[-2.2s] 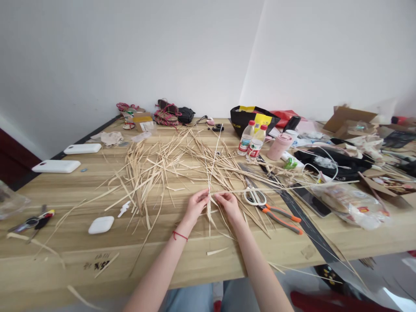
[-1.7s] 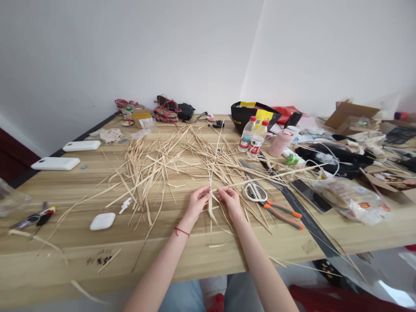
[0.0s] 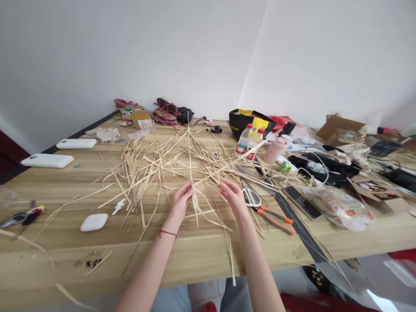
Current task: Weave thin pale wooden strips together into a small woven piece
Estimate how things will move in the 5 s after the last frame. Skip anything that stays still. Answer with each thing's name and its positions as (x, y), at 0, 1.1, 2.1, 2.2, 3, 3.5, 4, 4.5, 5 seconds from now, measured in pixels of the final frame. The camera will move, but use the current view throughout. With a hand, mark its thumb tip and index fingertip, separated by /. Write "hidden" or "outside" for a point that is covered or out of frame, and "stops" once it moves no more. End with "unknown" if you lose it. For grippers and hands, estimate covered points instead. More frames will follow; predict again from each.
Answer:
woven piece of pale wooden strips: (194, 193) (193, 193) (200, 197) (196, 195) (189, 190) (190, 190) (197, 197) (198, 198) (200, 200)
left hand: (196, 191)/(193, 182) (194, 190)/(191, 180) (201, 195)/(200, 186) (197, 192)/(196, 184) (189, 189)/(190, 179) (191, 189)/(190, 180) (198, 195)/(198, 185) (200, 196)/(200, 187) (202, 197)/(202, 188)
right hand: (223, 186)/(222, 181) (264, 211)/(271, 196) (229, 189)/(232, 182) (223, 200)/(224, 194) (217, 189)/(208, 186) (229, 251)/(226, 254) (219, 181)/(216, 179) (224, 184)/(223, 183) (224, 184)/(224, 183)

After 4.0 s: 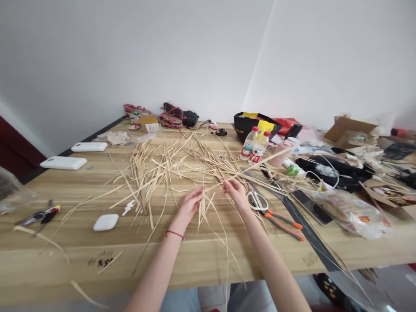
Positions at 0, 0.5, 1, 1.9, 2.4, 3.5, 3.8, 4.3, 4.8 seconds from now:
woven piece of pale wooden strips: (203, 198) (204, 200) (206, 202) (207, 200) (207, 201) (209, 201) stops
left hand: (205, 197)/(205, 187) (206, 198)/(206, 189) (208, 199)/(209, 190) (208, 199)/(209, 190) (209, 199)/(208, 190) (211, 200)/(211, 191) stops
right hand: (225, 183)/(223, 181) (230, 186)/(229, 185) (231, 186)/(230, 185) (230, 187)/(229, 186) (227, 189)/(229, 187) (226, 190)/(229, 186) (227, 189)/(229, 187) (228, 189)/(230, 188) (224, 191)/(227, 186)

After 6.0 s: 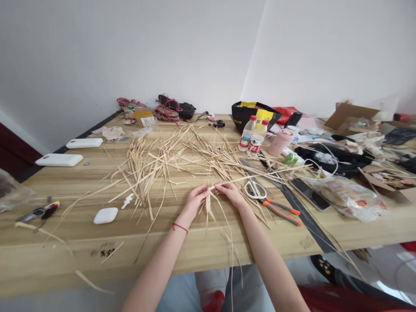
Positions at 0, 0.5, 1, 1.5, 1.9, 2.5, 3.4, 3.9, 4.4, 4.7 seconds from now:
right hand: (216, 188)/(214, 188) (218, 189)/(218, 184) (219, 183)/(217, 184) (218, 182)/(219, 180) (220, 180)/(219, 182) (224, 179)/(223, 178) (232, 175)/(231, 176) stops

